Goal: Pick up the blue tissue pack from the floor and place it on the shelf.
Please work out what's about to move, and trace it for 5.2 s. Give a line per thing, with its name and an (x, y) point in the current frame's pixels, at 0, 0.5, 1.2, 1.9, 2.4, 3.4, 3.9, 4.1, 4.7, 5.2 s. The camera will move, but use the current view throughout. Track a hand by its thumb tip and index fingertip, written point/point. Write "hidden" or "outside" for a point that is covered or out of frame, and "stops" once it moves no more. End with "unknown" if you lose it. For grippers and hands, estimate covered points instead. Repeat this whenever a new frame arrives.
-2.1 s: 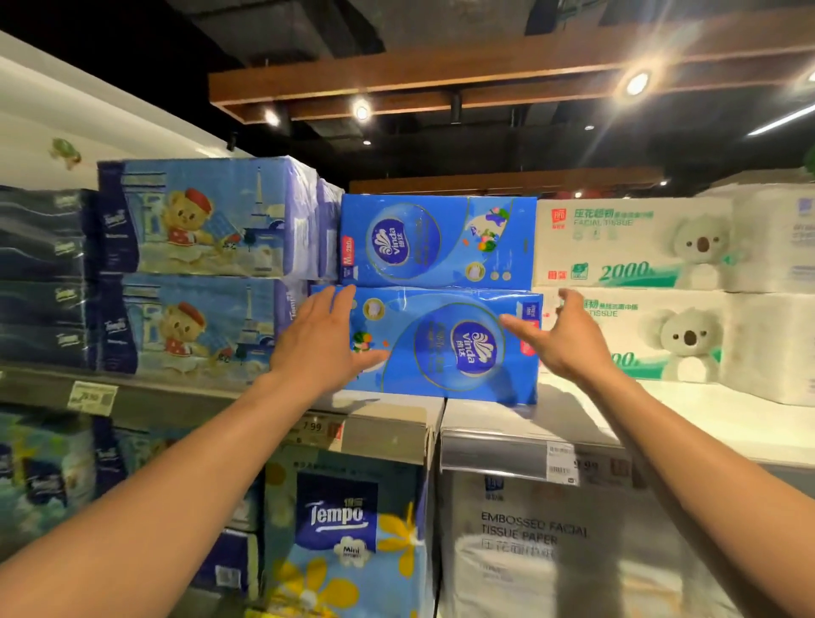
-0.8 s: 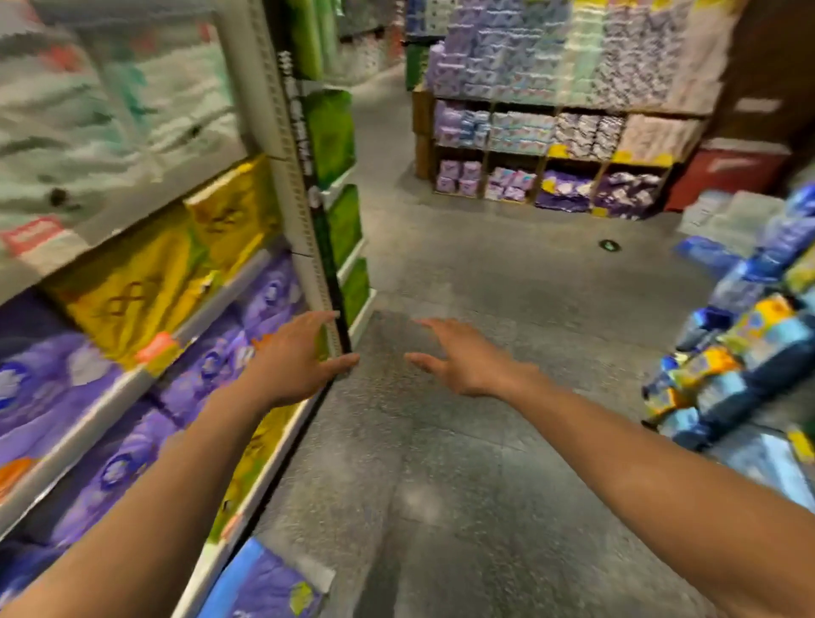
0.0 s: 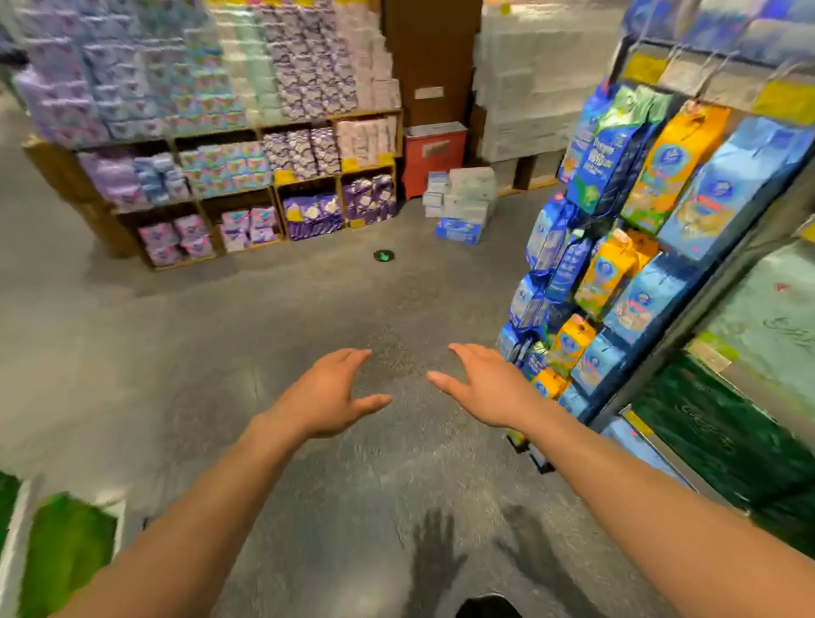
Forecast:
blue Vinda tissue pack: (458, 231) (458, 231) (458, 231) (458, 231) (458, 231) (457, 230) (460, 193) (458, 156) (433, 88) (362, 93)
left hand: (389, 397)/(369, 348) (414, 217)/(401, 208) (418, 139)/(415, 151) (455, 119)/(450, 133) (458, 162)/(455, 172) (447, 225)/(437, 219) (449, 187)/(442, 187) (446, 150)/(438, 149) (420, 90)/(405, 89) (356, 97)/(338, 99)
right hand: (431, 377)/(453, 346) (440, 208)/(457, 213) (441, 144)/(455, 161) (472, 122)/(481, 134) (468, 162)/(476, 174) (465, 226)/(474, 234) (471, 186)/(480, 197) (472, 152)/(481, 155) (447, 84)/(452, 82) (363, 83)/(358, 80)

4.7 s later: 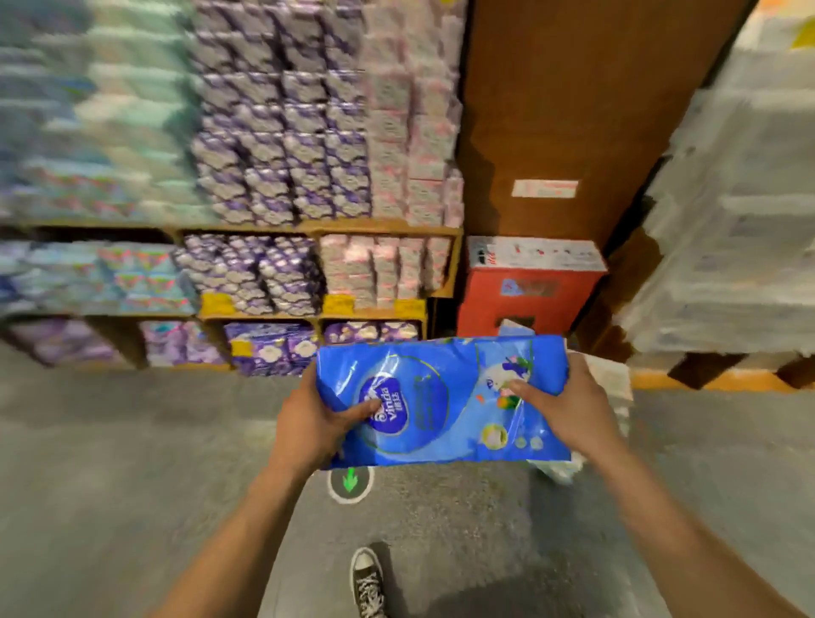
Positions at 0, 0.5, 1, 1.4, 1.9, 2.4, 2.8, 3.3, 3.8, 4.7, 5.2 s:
blue Vinda tissue pack: (443, 401) outside hidden hidden hidden hidden hidden hidden hidden hidden hidden
left hand: (379, 404)/(339, 370) outside unknown
right hand: (510, 385)/(543, 366) outside unknown

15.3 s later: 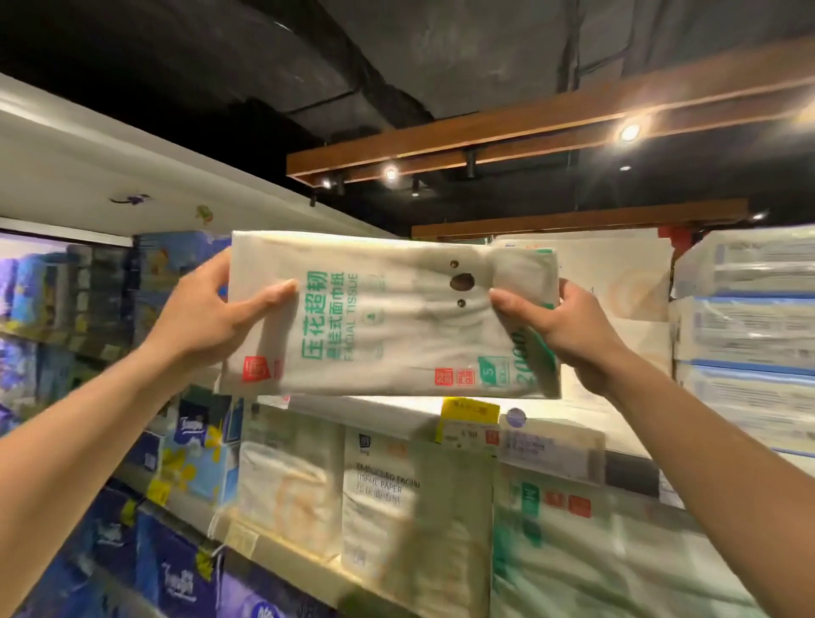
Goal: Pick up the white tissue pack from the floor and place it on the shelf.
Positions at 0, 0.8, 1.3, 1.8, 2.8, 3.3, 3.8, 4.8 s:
white koala tissue pack: (392, 316) (394, 348) (389, 344) (383, 342) hidden hidden hidden hidden
left hand: (292, 283)/(277, 261) (347, 332)/(329, 301) (359, 351)/(357, 307) (362, 344)/(358, 301) unknown
right hand: (493, 295)/(510, 288) (436, 343)/(476, 335) (427, 343)/(469, 329) (428, 333)/(460, 310) unknown

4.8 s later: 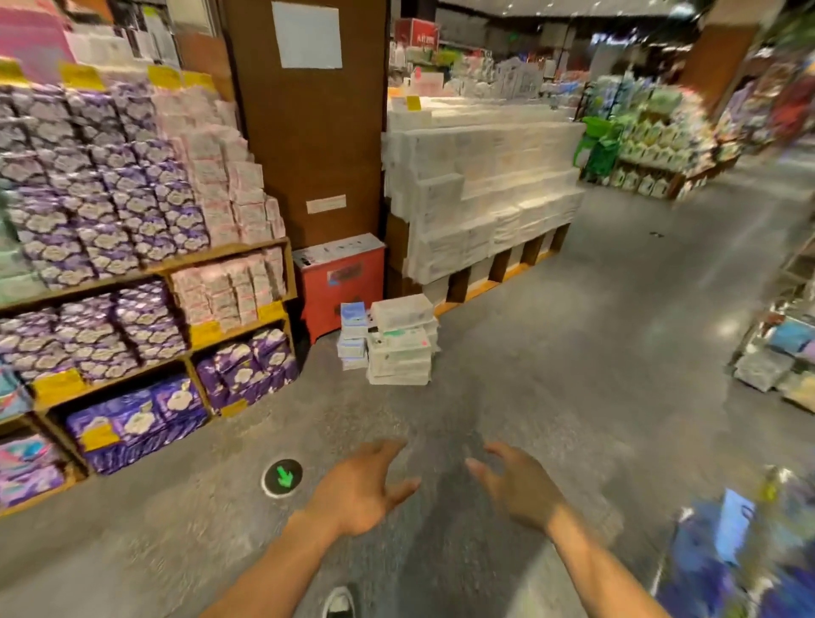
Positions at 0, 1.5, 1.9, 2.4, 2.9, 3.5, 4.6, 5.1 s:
white koala tissue pack: (400, 342) (400, 342) (400, 345) (396, 340) (383, 259) (315, 206) hidden hidden
left hand: (424, 480)/(408, 437) (403, 315)/(395, 313) (389, 337)/(378, 334) (384, 333)/(364, 330) (367, 251)/(343, 250) (306, 202)/(268, 206) unknown
right hand: (464, 459)/(483, 447) (419, 314)/(424, 318) (413, 334)/(419, 339) (413, 329)/(415, 331) (400, 248)/(401, 249) (326, 185)/(323, 186) unknown

